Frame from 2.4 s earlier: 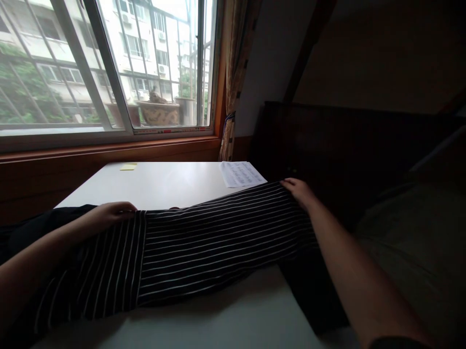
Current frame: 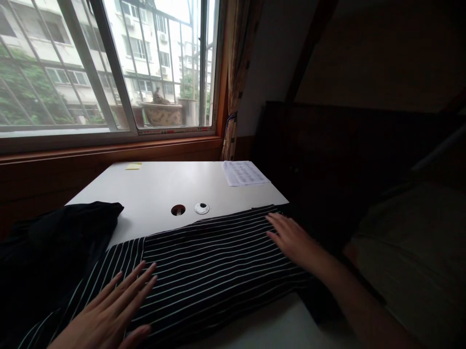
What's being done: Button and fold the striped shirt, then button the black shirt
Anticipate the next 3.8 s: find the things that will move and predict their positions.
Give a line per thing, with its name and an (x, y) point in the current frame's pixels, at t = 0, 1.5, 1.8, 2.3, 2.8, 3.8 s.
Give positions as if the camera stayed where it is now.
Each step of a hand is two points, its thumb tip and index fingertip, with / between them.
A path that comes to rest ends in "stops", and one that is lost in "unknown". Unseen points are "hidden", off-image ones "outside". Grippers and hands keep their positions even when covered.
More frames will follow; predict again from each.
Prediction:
black garment with white stripes: (195, 273) (197, 271) (202, 267) (197, 267) (199, 267) (207, 262)
right hand: (271, 235)/(267, 221) (272, 219)/(267, 212) (276, 217)/(271, 212) (285, 214)/(287, 213) (286, 217)/(292, 223) (318, 253)/(317, 257)

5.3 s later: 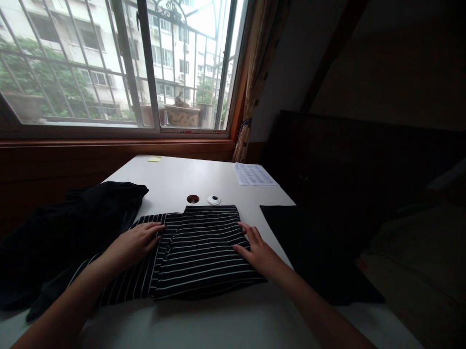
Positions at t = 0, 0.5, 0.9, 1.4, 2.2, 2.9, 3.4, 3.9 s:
black garment with white stripes: (189, 254) (218, 255) (220, 255) (222, 252) (225, 245) (225, 241) (206, 251) (199, 261)
left hand: (160, 237)/(165, 228) (164, 243)/(172, 234) (178, 234)/(183, 228) (223, 209)/(219, 207) (230, 202)/(221, 202) (215, 196)/(211, 182) (179, 205)/(175, 191) (167, 223)/(161, 212)
right hand: (239, 244)/(239, 223) (271, 226)/(268, 214) (250, 287)/(240, 261) (251, 266)/(244, 260) (277, 215)/(272, 216) (251, 255)/(244, 245) (157, 334)/(165, 332) (236, 285)/(221, 259)

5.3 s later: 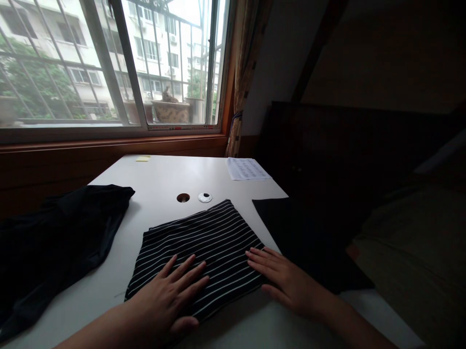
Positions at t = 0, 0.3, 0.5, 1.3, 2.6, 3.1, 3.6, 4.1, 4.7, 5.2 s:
black garment with white stripes: (195, 254) (193, 263) (197, 265) (202, 260) (208, 259) (214, 254) (206, 252) (201, 253) (211, 265) (211, 262)
left hand: (198, 325)/(213, 279) (229, 256)/(236, 235) (238, 238)/(242, 221) (239, 217)/(240, 204) (207, 252)/(220, 246) (175, 288)/(197, 274) (178, 307)/(189, 305) (172, 259)/(182, 236) (179, 263)/(190, 251) (178, 266)/(188, 240)
right hand: (264, 286)/(247, 263) (252, 264)/(244, 245) (252, 268)/(243, 246) (270, 304)/(254, 278) (269, 298)/(255, 270) (255, 248)/(250, 236) (230, 225)/(228, 216) (216, 273)/(214, 247) (233, 245)/(224, 235) (212, 219)/(213, 206)

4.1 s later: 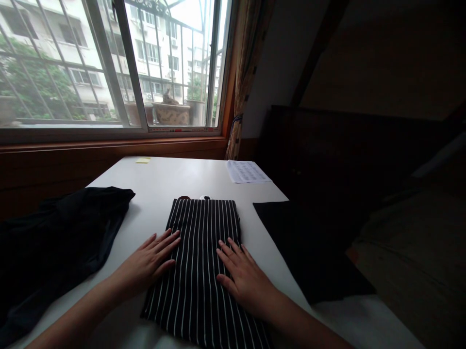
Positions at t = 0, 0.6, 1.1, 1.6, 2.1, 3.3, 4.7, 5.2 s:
black garment with white stripes: (202, 257) (212, 270) (212, 266) (212, 264) (211, 264) (217, 269) (287, 243) (296, 244)
left hand: (173, 263)/(182, 240) (180, 267)/(191, 255) (179, 270)/(188, 243) (171, 252)/(177, 232) (164, 241)/(162, 223) (190, 218)/(188, 207) (257, 221)/(249, 206) (268, 245)/(271, 240)
right hand: (217, 278)/(215, 251) (235, 249)/(225, 239) (213, 222)/(214, 209) (232, 210)/(232, 205) (231, 212)/(234, 206) (243, 224)/(241, 220) (311, 223)/(312, 218) (319, 237)/(317, 225)

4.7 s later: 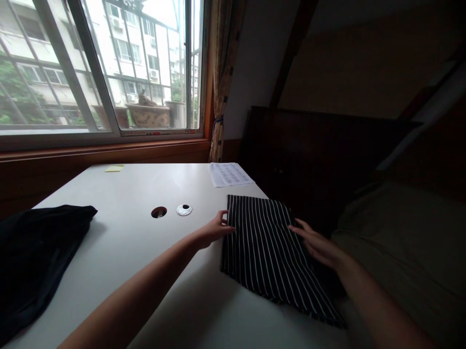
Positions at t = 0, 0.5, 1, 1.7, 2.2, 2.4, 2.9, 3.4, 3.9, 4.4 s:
black garment with white stripes: (268, 250) (276, 251) (291, 249) (289, 252) (288, 251) (284, 251) (282, 248) (283, 250) (292, 250) (288, 252)
left hand: (237, 230)/(229, 213) (247, 257)/(251, 251) (276, 278)/(280, 262) (275, 275)/(275, 262) (230, 204)/(226, 200) (233, 202)/(230, 200) (236, 199)/(233, 198) (245, 219)/(235, 209) (282, 275)/(289, 277) (269, 246)/(274, 239)
right hand: (290, 227)/(292, 219) (298, 242)/(296, 228) (315, 236)/(309, 225) (318, 246)/(310, 234) (284, 208)/(287, 208) (279, 207)/(283, 206) (288, 211)/(288, 205) (294, 224)/(300, 215) (313, 238)/(316, 223) (283, 214)/(281, 205)

